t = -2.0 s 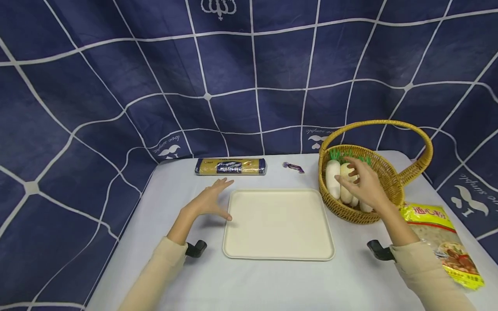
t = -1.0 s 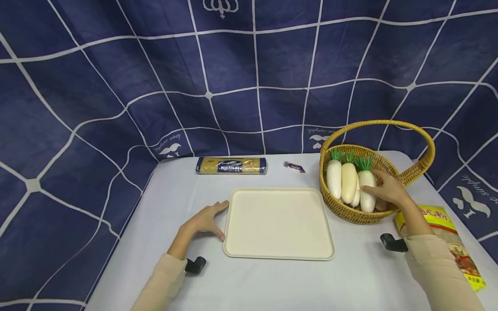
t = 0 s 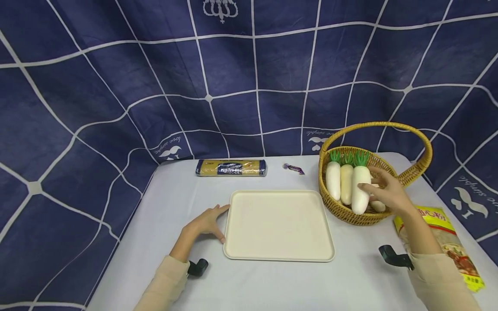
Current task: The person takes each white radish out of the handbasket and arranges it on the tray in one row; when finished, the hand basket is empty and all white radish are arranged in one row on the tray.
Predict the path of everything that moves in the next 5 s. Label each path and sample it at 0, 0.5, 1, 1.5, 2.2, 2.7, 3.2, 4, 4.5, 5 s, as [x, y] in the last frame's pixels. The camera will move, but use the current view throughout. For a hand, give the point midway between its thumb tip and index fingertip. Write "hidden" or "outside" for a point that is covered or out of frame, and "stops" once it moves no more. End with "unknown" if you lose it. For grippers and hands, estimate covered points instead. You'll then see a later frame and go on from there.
white radish with green top: [360, 187] [351, 199] [339, 213] [314, 219] [269, 220] [251, 221] [247, 223] stops
right hand: [366, 176] [356, 188] [343, 202] [314, 208] [267, 208] [247, 211] [242, 212] [241, 211] [245, 211] [265, 201]

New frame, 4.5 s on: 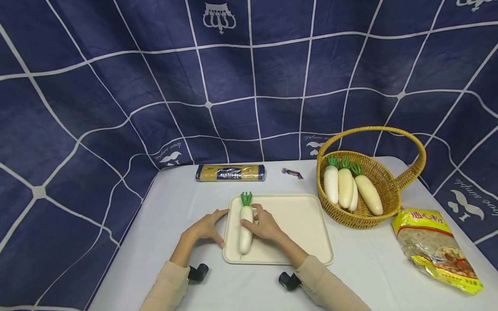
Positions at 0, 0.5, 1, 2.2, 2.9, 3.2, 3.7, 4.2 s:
right hand: [244, 214] [264, 204] [303, 191] [346, 178] [347, 178] [349, 176] [351, 175] [350, 183]

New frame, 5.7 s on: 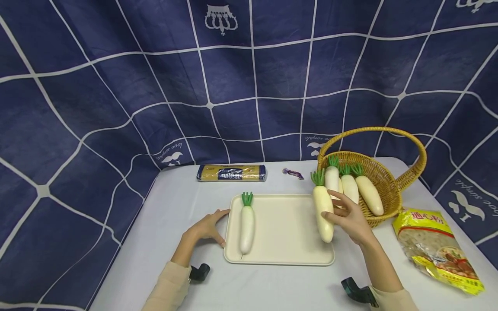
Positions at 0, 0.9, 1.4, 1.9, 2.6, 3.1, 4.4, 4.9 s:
cream radish with green top: [323, 211] [296, 213] [285, 217] [276, 222] [267, 229] [265, 230] stops
right hand: [326, 205] [297, 207] [284, 211] [274, 215] [265, 223] stops

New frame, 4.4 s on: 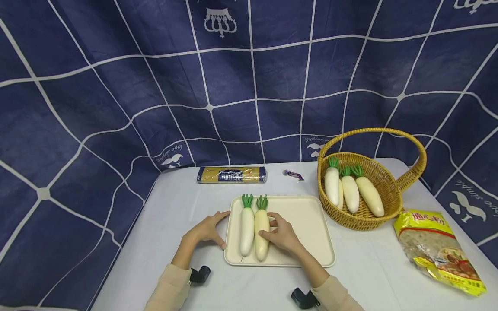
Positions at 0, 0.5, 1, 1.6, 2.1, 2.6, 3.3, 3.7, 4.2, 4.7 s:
right hand: [261, 226] [262, 225] [279, 210] [318, 184] [334, 176] [330, 180] [329, 181] [329, 181] [331, 178] [334, 173]

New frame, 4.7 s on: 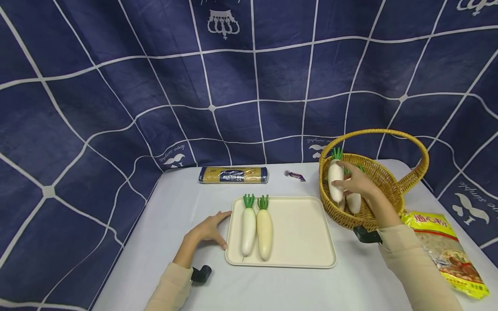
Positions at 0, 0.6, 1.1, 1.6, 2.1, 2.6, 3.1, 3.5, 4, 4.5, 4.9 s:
white radish with green top: [335, 179] [332, 181] [329, 185] [328, 193] [328, 203] [320, 212] [306, 217] [299, 222] [292, 227] [288, 229] [285, 232]
right hand: [335, 173] [333, 174] [331, 180] [331, 188] [330, 200] [319, 209] [306, 214] [297, 218] [289, 223] [285, 225] [282, 227]

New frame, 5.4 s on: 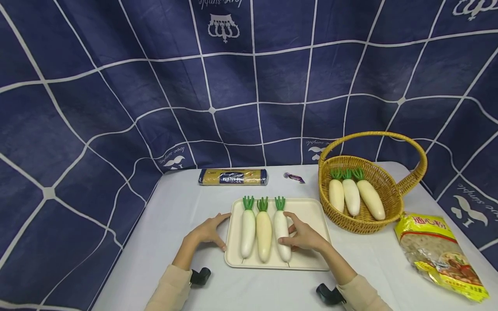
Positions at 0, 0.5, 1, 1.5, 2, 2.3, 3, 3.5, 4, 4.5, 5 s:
right hand: [279, 230] [289, 221] [311, 195] [326, 182] [329, 183] [328, 185] [331, 184] [335, 181] [346, 181] [349, 182] [349, 186]

